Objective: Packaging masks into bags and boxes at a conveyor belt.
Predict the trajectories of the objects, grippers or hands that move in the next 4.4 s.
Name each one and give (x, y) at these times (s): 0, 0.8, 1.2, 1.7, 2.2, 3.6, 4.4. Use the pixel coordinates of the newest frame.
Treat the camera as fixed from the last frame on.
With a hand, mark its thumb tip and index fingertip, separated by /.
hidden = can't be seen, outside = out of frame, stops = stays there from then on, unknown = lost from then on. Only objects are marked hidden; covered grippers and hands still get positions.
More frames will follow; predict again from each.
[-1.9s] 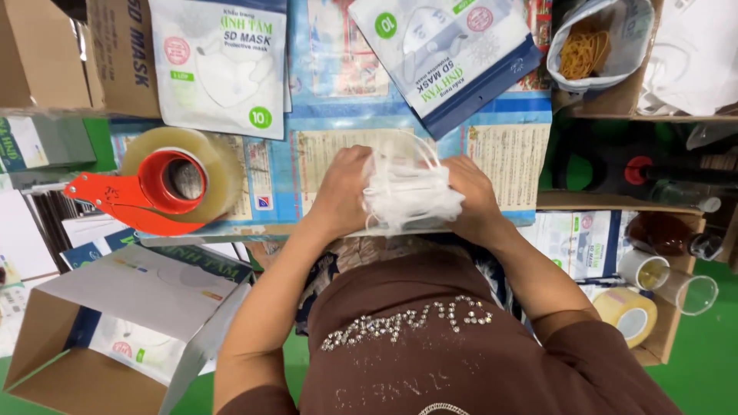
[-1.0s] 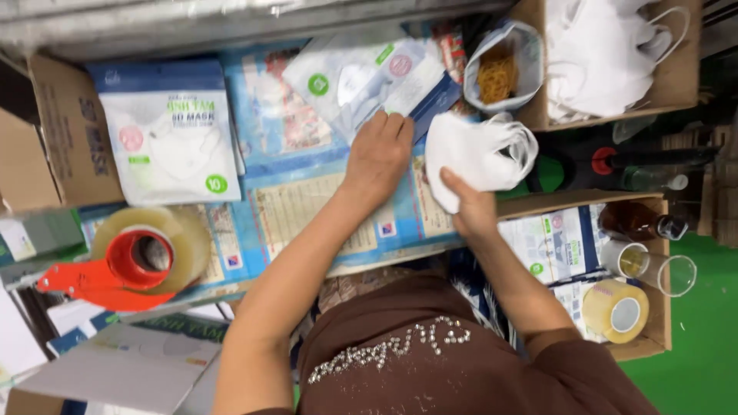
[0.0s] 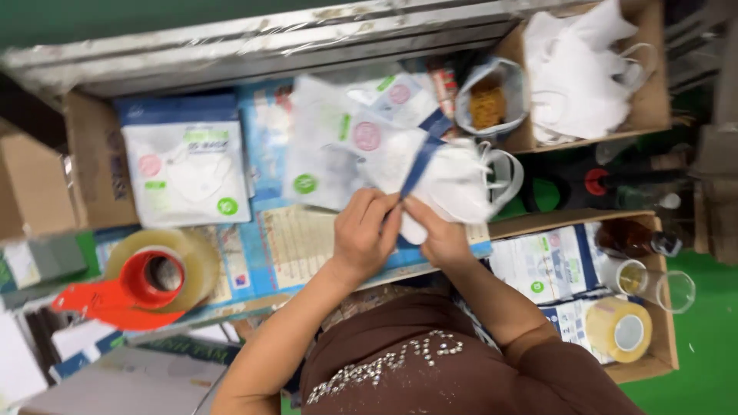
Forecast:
white and blue mask bag: (357, 148) (386, 264) (387, 249) (382, 257) (398, 257) outside hidden
white printed cardboard box: (133, 375) (133, 375) (133, 375) (133, 375) (133, 375) outside outside
left hand: (398, 205)/(395, 196) (389, 262)/(382, 238) (389, 238)/(376, 236) (381, 243)/(383, 235) (384, 261)/(384, 253) (81, 335)/(46, 318) (230, 398)/(169, 397)
right hand: (421, 224)/(408, 202) (396, 267)/(387, 260) (399, 242)/(407, 236) (399, 258)/(403, 251) (403, 254)/(403, 247) (295, 396)/(277, 391) (251, 397)/(215, 397)

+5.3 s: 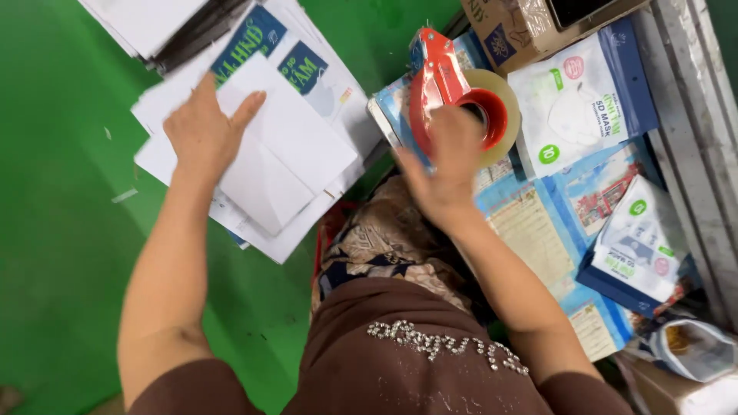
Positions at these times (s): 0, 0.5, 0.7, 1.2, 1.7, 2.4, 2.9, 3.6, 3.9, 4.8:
white printed cardboard box: (277, 141) (330, 162) (333, 213) (309, 276) (309, 276) (322, 182) (328, 172) hidden hidden hidden
red tape dispenser: (459, 106) (466, 143) (373, 170) (377, 197) (387, 233) (355, 188) (404, 238) (471, 161) (457, 167) (471, 217)
white printed cardboard box: (309, 78) (309, 78) (309, 78) (309, 78) (309, 78) (309, 78) (309, 78) (309, 78) (290, 180) (261, 220)
left hand: (260, 96)/(208, 73) (317, 108)/(279, 123) (317, 128)/(308, 119) (293, 120)/(310, 143) (255, 83)/(261, 90) (317, 122)/(308, 116) (301, 144)/(285, 139) (280, 57)/(261, 27) (257, 160)/(211, 130) (272, 260)/(271, 212)
right hand: (394, 154)/(420, 114) (516, 179)/(508, 160) (414, 199)/(409, 180) (417, 220)/(412, 186) (414, 256)/(418, 187) (359, 182)/(366, 159) (380, 263)/(405, 215) (446, 202)/(476, 155) (434, 217)/(459, 160) (339, 170)/(380, 69)

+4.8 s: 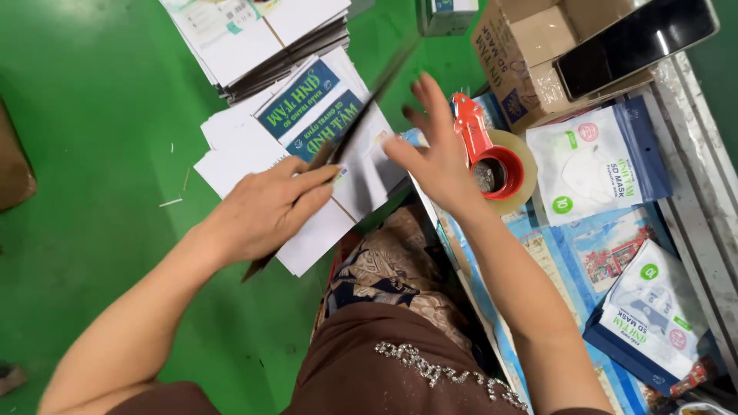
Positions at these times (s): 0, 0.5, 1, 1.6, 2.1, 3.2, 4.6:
red tape dispenser: (490, 161) (490, 161) (490, 161) (490, 161) (525, 167) (390, 150) (365, 107)
white printed cardboard box: (329, 156) (292, 141) (321, 163) (333, 172) (357, 137) (347, 180) (343, 153)
left hand: (326, 201)/(329, 170) (228, 133)/(200, 66) (339, 226)/(324, 165) (336, 102)/(295, 55) (339, 77)/(306, 90) (326, 94)/(341, 118) (293, 121)/(299, 89)
right hand: (386, 144)/(427, 75) (419, 165)/(409, 101) (406, 175)/(398, 111) (347, 208)/(342, 164) (491, 202)/(527, 178) (437, 191)/(427, 171) (362, 110)/(365, 83)

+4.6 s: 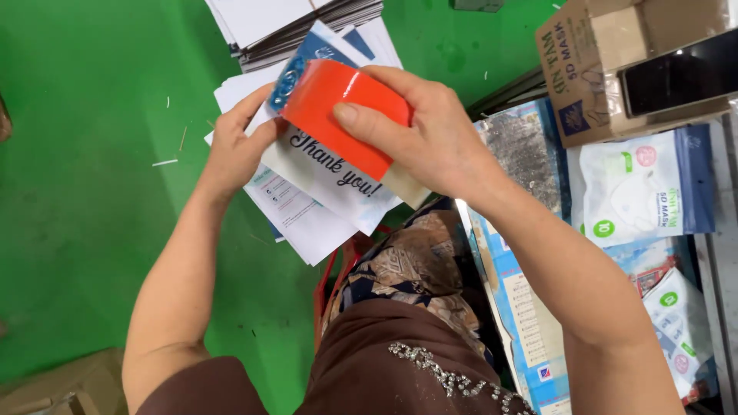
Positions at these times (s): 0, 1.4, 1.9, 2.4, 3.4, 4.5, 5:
red tape dispenser: (346, 115) (477, 164) stops
white printed cardboard box: (334, 156) (253, 152) (313, 124) (474, 205) stops
stack of white masks: hidden hidden outside outside (568, 342) (542, 363) (505, 394)
left hand: (278, 124)/(283, 89) (169, 157)/(188, 167) unknown
right hand: (342, 119)/(349, 84) (344, 227)/(368, 141) (281, 201)/(273, 185) outside (566, 398)/(625, 371) (510, 381)/(542, 367) (489, 366)/(523, 347)

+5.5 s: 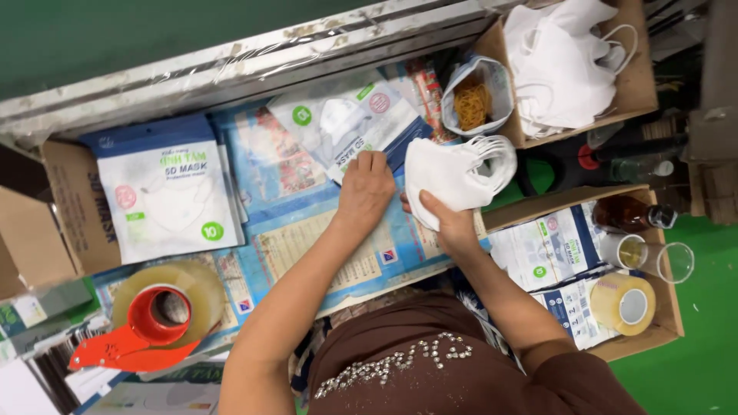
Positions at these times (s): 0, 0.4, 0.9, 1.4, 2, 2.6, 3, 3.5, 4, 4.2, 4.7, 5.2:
stack of white masks: (455, 176) (439, 165) (456, 189) hidden hidden hidden hidden hidden hidden hidden hidden hidden
white and blue mask bag: (352, 124) (358, 123) (347, 169) (369, 249) (374, 268) (360, 258) (207, 193) (164, 197) (147, 191) stops
left hand: (383, 176)/(381, 171) (386, 176)/(387, 167) (375, 224)/(364, 215) (406, 285)/(396, 263) (363, 262)/(371, 250) (314, 226)/(313, 222) (172, 193)/(132, 170) (192, 191)/(157, 180) (247, 174)/(187, 138) (320, 192)/(285, 155) (313, 190)/(291, 169) (292, 189)/(285, 180)
right hand: (423, 193)/(416, 180) (410, 182)/(410, 161) (400, 213)/(390, 198) (396, 253)/(395, 240) (393, 252)/(390, 226) (415, 250)/(419, 247) (395, 237)/(383, 237) (353, 283)/(351, 273) (352, 264)/(345, 248) (296, 115)/(281, 75) (307, 2)/outside outside

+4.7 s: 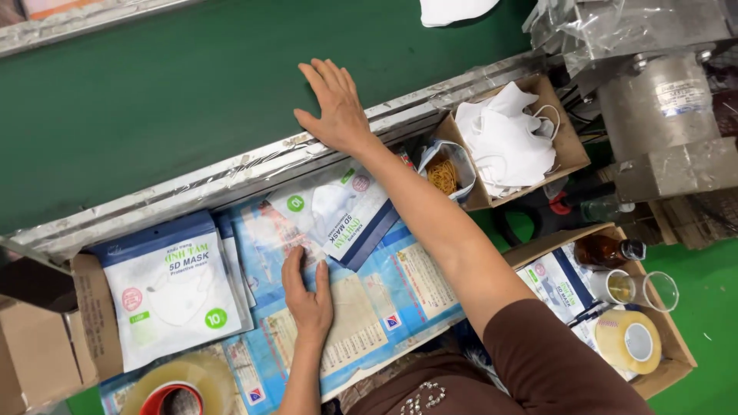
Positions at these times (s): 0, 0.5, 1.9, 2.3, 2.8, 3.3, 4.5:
stack of white masks: (455, 10) (455, 10) (358, 2) (300, 281) (336, 322) (342, 327) (386, 337)
left hand: (322, 265)/(300, 249) (302, 266)/(294, 259) (306, 276)/(296, 268) (319, 290)/(311, 271) (348, 350)/(339, 310) (370, 347)/(349, 317) (371, 328)/(367, 306)
right hand: (299, 114)/(304, 63) (306, 109)/(313, 62) (381, 22)/outside (349, 281)/(334, 252) (379, 334)/(366, 299) (375, 339)/(360, 303) (389, 331)/(369, 302)

